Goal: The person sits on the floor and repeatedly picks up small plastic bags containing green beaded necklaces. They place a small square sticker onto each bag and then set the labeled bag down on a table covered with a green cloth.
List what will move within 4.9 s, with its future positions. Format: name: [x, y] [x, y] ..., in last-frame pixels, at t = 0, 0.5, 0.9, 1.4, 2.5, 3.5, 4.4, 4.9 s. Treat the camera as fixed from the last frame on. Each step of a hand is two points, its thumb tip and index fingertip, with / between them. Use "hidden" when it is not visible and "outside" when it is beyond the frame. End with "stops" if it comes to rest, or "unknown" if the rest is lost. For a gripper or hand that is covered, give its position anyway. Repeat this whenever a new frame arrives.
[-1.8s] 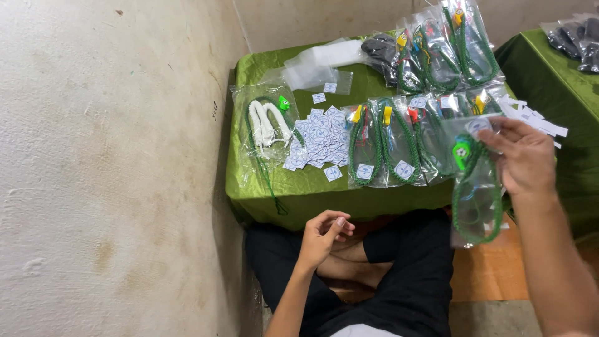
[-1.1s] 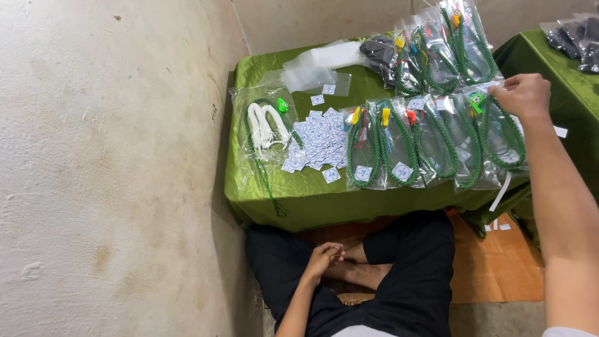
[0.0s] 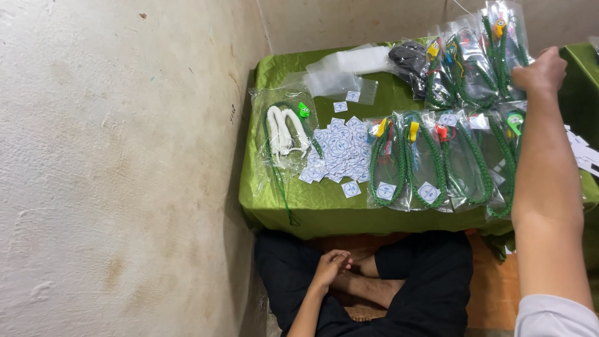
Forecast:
bagged green cord with yellow and pink whistle: [507, 51] [516, 54] [518, 33] [382, 237] [348, 273] [351, 280] [349, 281] [357, 291]
small square white and blue label: hidden hidden hidden hidden hidden [346, 126] [345, 232] [365, 248]
left hand: [345, 254]/[350, 255] [346, 256]/[351, 256] [349, 253]/[352, 250] [375, 288]/[372, 243] [366, 305]/[365, 269] [366, 315]/[365, 276] [364, 315]/[363, 277] [368, 320]/[369, 282]
right hand: [518, 78]/[542, 60] [540, 64]/[544, 54] [533, 37]/[567, 13] [384, 255]/[380, 231] [346, 145]/[342, 132] [348, 132]/[348, 129] [356, 230]/[350, 225] [367, 242]/[356, 242]

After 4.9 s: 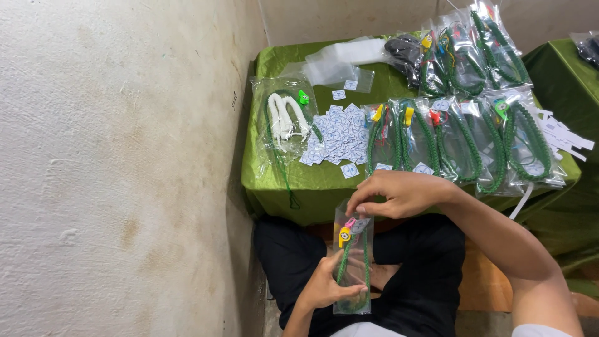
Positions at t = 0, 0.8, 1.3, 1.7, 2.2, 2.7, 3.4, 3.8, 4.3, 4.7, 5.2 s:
bagged green cord with yellow and pink whistle: [353, 257] [343, 217] [342, 238] [346, 237] [353, 236] [364, 243] [472, 225] [508, 141] [493, 150] [482, 138] [482, 138]
bagged green cord with yellow and red whistle: [502, 47] [502, 47] [502, 47] [502, 47] [502, 47] [502, 47] [502, 47] [502, 47] [502, 47] [502, 47] [485, 32]
small square white and blue label: [359, 226] [348, 246] [338, 264] hidden hidden hidden [479, 276] [517, 179] [495, 169] stops
left hand: [363, 291]/[363, 257] [340, 226]/[333, 214] [333, 225]/[331, 219] [334, 228]/[331, 221] [339, 234]/[343, 221] [348, 235]/[351, 231] [354, 224]/[357, 213] [335, 254]/[339, 251] stops
right hand: [362, 213]/[352, 215] [365, 225]/[356, 223] [369, 230]/[378, 210] [368, 233]/[363, 228] [375, 230]/[370, 215] [383, 234]/[383, 230] [475, 184]/[479, 161] [496, 97]/[503, 80] [478, 102]/[484, 97] [434, 92]/[441, 81] [483, 58]/[497, 53]

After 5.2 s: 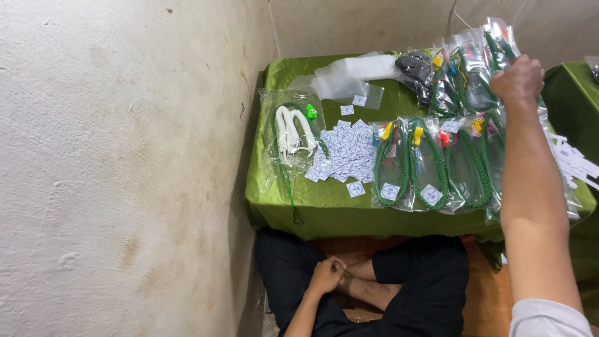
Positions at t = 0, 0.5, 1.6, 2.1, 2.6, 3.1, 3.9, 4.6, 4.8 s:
bagged green cord with yellow and red whistle: [507, 51] [514, 62] [430, 142] [381, 245] [360, 275] [353, 276] [349, 274] [355, 280] [355, 280]
small square white and blue label: hidden hidden hidden hidden hidden [347, 129] [341, 194] [359, 218] [355, 229]
left hand: [343, 267]/[343, 266] [342, 265]/[343, 266] [389, 216]/[373, 179] [375, 237]/[380, 239] [364, 282]/[364, 254] [363, 281]/[360, 257] [359, 280]/[357, 256] [362, 283]/[361, 261] [362, 284]/[360, 260]
right hand: [503, 75]/[518, 71] [529, 90]/[540, 87] [451, 169]/[451, 168] [403, 238]/[419, 203] [373, 226]/[372, 223] [347, 133]/[351, 125] [344, 191]/[342, 186] [361, 214]/[360, 211] [360, 222]/[353, 218]

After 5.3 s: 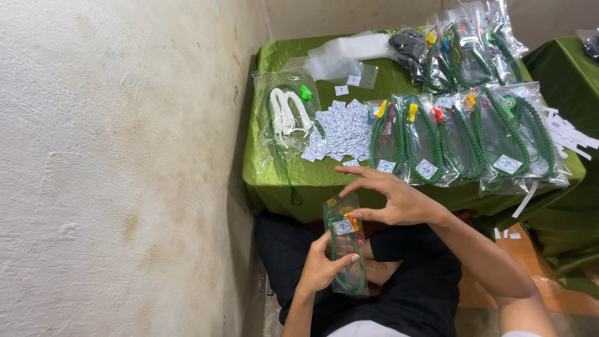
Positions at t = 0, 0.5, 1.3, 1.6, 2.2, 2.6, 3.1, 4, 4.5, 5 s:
bagged green cord with yellow and red whistle: [346, 245] [348, 224] [360, 234] [359, 223] [357, 240] [353, 239] [365, 245] [456, 148] [461, 145] [457, 151]
small square white and blue label: [343, 227] [349, 229] [359, 233] [358, 232] [357, 230] [357, 228] [363, 223] [437, 105] [442, 103] [440, 108]
left hand: [356, 258]/[353, 234] [343, 233]/[340, 214] [341, 230]/[351, 220] [358, 237]/[353, 211] [353, 231]/[355, 216] [354, 229]/[354, 217] [359, 218]/[357, 212] [338, 230]/[344, 230] [337, 230]/[343, 231] [330, 228]/[336, 228]
right hand: [353, 218]/[344, 200] [365, 222]/[374, 216] [388, 227]/[375, 223] [386, 225]/[374, 214] [380, 228]/[370, 215] [380, 226]/[373, 215] [365, 237]/[366, 211] [445, 108]/[449, 116] [443, 113]/[477, 114] [487, 64]/[497, 62]

